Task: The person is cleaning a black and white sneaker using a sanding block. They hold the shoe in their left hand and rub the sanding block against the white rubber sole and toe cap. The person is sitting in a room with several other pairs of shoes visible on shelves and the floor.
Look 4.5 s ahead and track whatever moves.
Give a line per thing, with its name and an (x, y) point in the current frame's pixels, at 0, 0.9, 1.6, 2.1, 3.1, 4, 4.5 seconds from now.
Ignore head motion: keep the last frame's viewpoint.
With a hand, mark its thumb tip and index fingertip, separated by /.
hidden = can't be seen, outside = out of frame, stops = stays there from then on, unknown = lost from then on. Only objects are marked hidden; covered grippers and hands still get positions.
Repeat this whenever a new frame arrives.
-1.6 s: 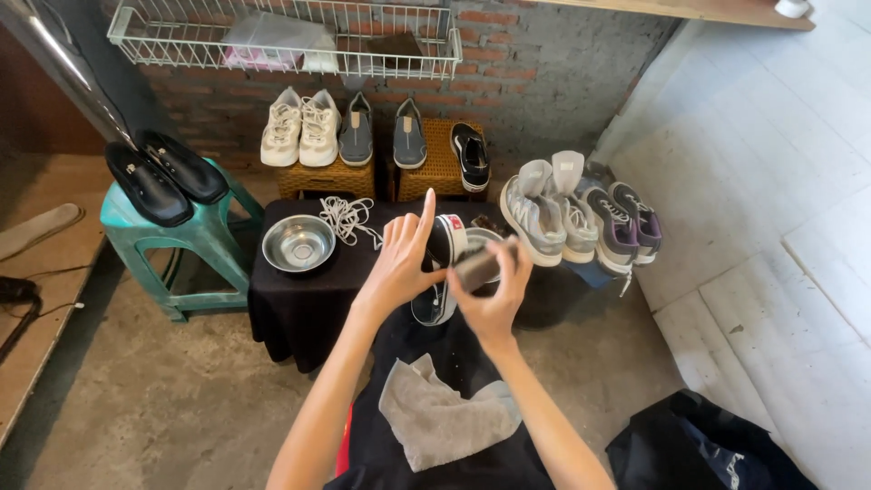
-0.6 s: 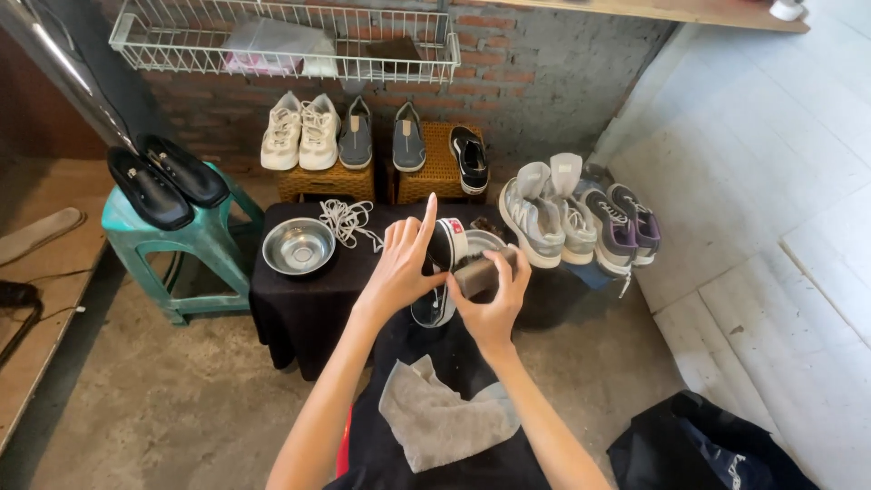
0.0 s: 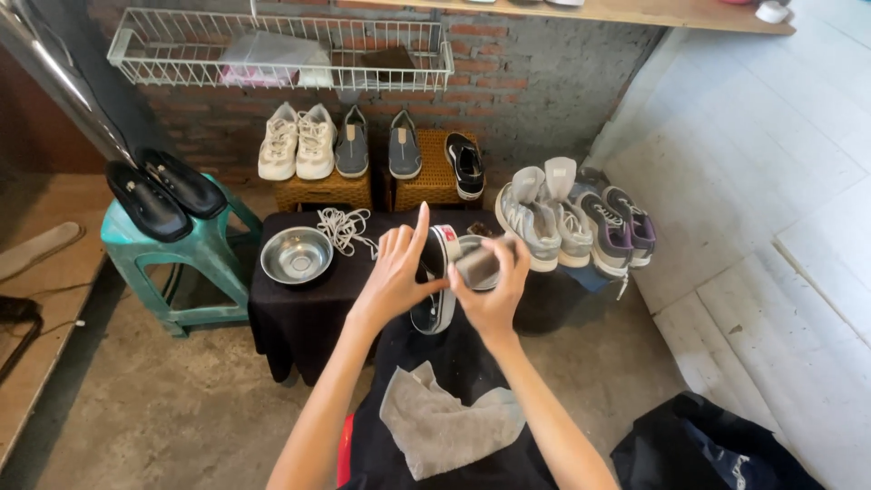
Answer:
brown sanding block: (482, 263) (493, 253) (485, 266) (488, 271) (497, 237) (494, 238) (475, 265)
left hand: (448, 290)/(426, 208) (459, 292)/(442, 211) (451, 291)/(436, 209) (454, 295)/(437, 212) (462, 301)/(451, 220) (461, 299)/(446, 218) (450, 294)/(443, 217)
right hand: (450, 264)/(487, 243) (461, 255)/(499, 232) (452, 268)/(486, 243) (455, 275)/(485, 250) (465, 239)/(499, 219) (463, 240)/(494, 219) (447, 303)/(457, 253)

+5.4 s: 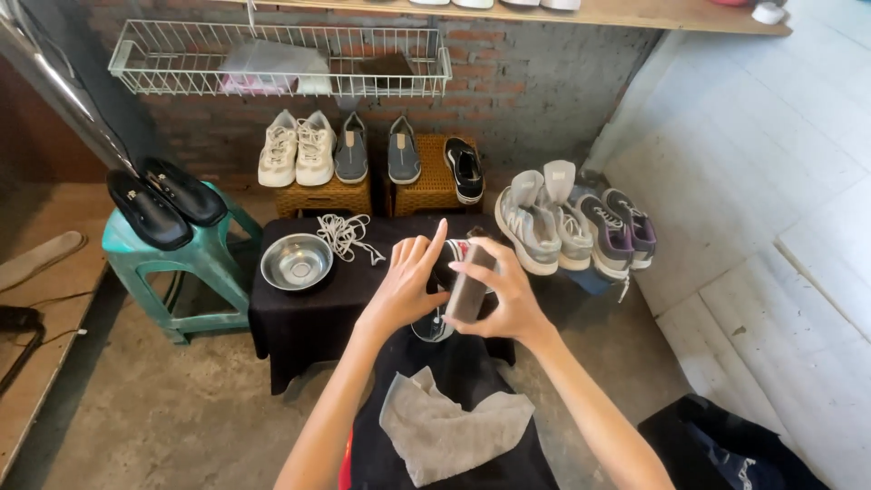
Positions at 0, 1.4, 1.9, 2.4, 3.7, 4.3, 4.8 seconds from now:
brown sanding block: (470, 283) (472, 268) (466, 250) (471, 250) (462, 248) (475, 232) (493, 261)
left hand: (448, 300)/(443, 225) (457, 311)/(448, 233) (464, 304)/(438, 220) (465, 313)/(442, 224) (460, 307)/(442, 231) (465, 312)/(448, 232) (458, 304)/(436, 225)
right hand: (442, 322)/(451, 263) (453, 313)/(450, 232) (459, 294)/(445, 218) (465, 290)/(449, 222) (467, 290)/(441, 215) (468, 270)/(464, 202) (465, 293)/(500, 226)

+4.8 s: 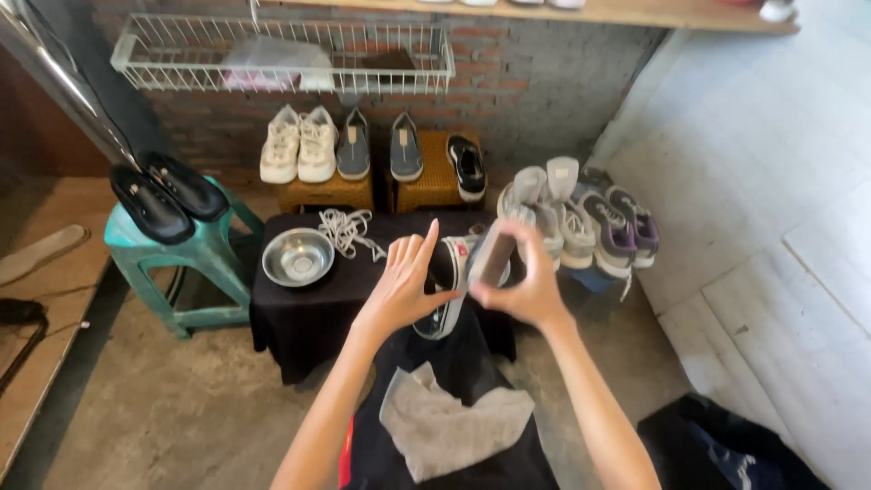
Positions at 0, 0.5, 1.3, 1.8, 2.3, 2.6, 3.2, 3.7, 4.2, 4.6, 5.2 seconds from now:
brown sanding block: (493, 260) (490, 265) (492, 249) (489, 242) (490, 239) (490, 236) (481, 226) (484, 241) (481, 229) (468, 265) (476, 278)
left hand: (457, 304)/(435, 224) (454, 316)/(436, 236) (462, 317)/(448, 236) (464, 319)/(452, 238) (464, 320)/(453, 240) (467, 320)/(454, 240) (468, 321)/(449, 238) (467, 318)/(447, 234) (467, 315)/(445, 231) (445, 298)/(430, 216) (447, 285)/(420, 203)
right hand: (464, 293)/(499, 225) (473, 309)/(487, 237) (480, 288)/(482, 225) (478, 273)/(482, 216) (476, 264)/(485, 214) (478, 260)/(485, 210) (471, 251)/(477, 196) (471, 265)/(480, 209) (472, 270)/(486, 201) (455, 306)/(469, 239) (448, 290)/(483, 253)

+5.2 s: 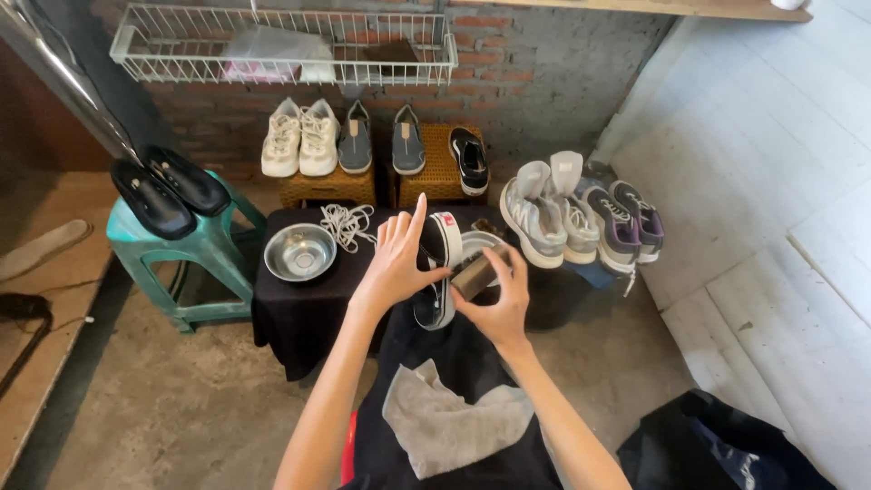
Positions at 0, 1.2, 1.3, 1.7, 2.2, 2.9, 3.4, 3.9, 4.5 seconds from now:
brown sanding block: (479, 274) (486, 236) (482, 256) (492, 247) (484, 256) (486, 232) (490, 217) (488, 214) (480, 232)
left hand: (449, 279)/(422, 197) (448, 282)/(430, 199) (446, 281)/(427, 200) (449, 283)/(431, 201) (445, 283)/(425, 199) (446, 291)/(433, 207) (449, 290)/(437, 208) stops
right hand: (451, 285)/(487, 248) (457, 233)/(500, 216) (456, 257)/(490, 244) (465, 244)/(503, 229) (456, 259)/(491, 245) (456, 243)/(490, 207) (464, 236)/(486, 192) (462, 237)/(493, 178) (461, 266)/(477, 198)

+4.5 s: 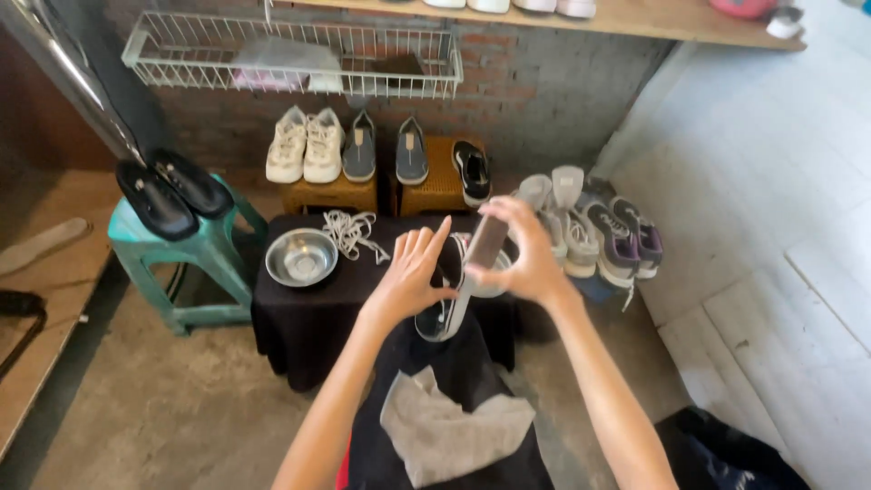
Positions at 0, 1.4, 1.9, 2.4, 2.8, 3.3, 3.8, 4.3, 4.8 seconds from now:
brown sanding block: (486, 242) (484, 251) (507, 240) (499, 249) (479, 270) (486, 251) (490, 258) (496, 240) (486, 237)
left hand: (454, 305)/(447, 220) (468, 292)/(451, 218) (472, 293)/(447, 221) (469, 293)/(446, 221) (458, 293)/(446, 221) (468, 294)/(448, 221) (468, 298)/(455, 223) (480, 301)/(462, 228) (464, 286)/(440, 213)
right hand: (466, 275)/(484, 209) (455, 285)/(492, 215) (475, 258)/(520, 207) (471, 278)/(508, 211) (456, 309)/(477, 234) (462, 283)/(485, 212) (465, 299)/(485, 221) (472, 264)/(501, 213) (458, 245)/(491, 213)

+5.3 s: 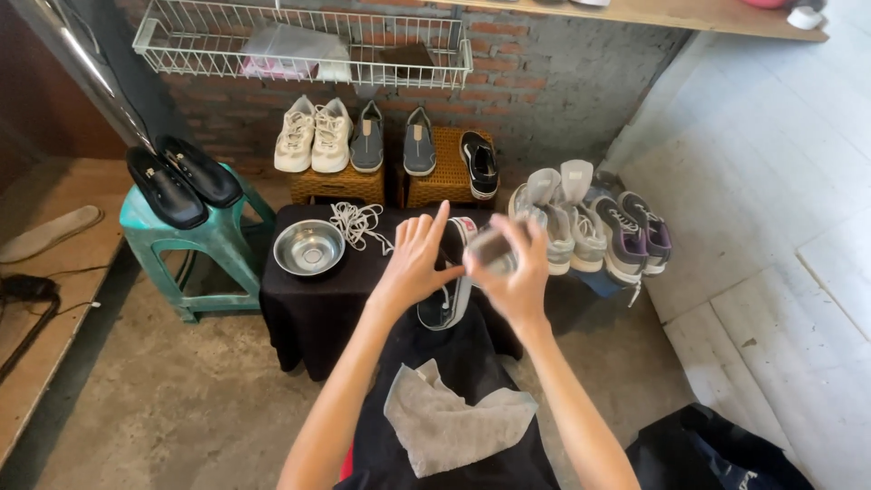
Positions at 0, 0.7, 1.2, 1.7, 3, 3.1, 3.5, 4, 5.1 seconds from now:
brown sanding block: (491, 246) (499, 226) (486, 252) (497, 224) (502, 258) (514, 243) (496, 268) (497, 263) (504, 255)
left hand: (464, 278)/(446, 204) (471, 284)/(452, 212) (465, 279)/(459, 208) (473, 280)/(458, 209) (469, 286)/(461, 215) (476, 291)/(464, 217) stops
right hand: (464, 253)/(494, 219) (471, 230)/(502, 205) (458, 274)/(478, 226) (472, 240)/(491, 191) (470, 295)/(513, 221) (484, 261)/(534, 202) (463, 303)/(506, 232) (459, 288)/(507, 222) (467, 278)/(515, 220)

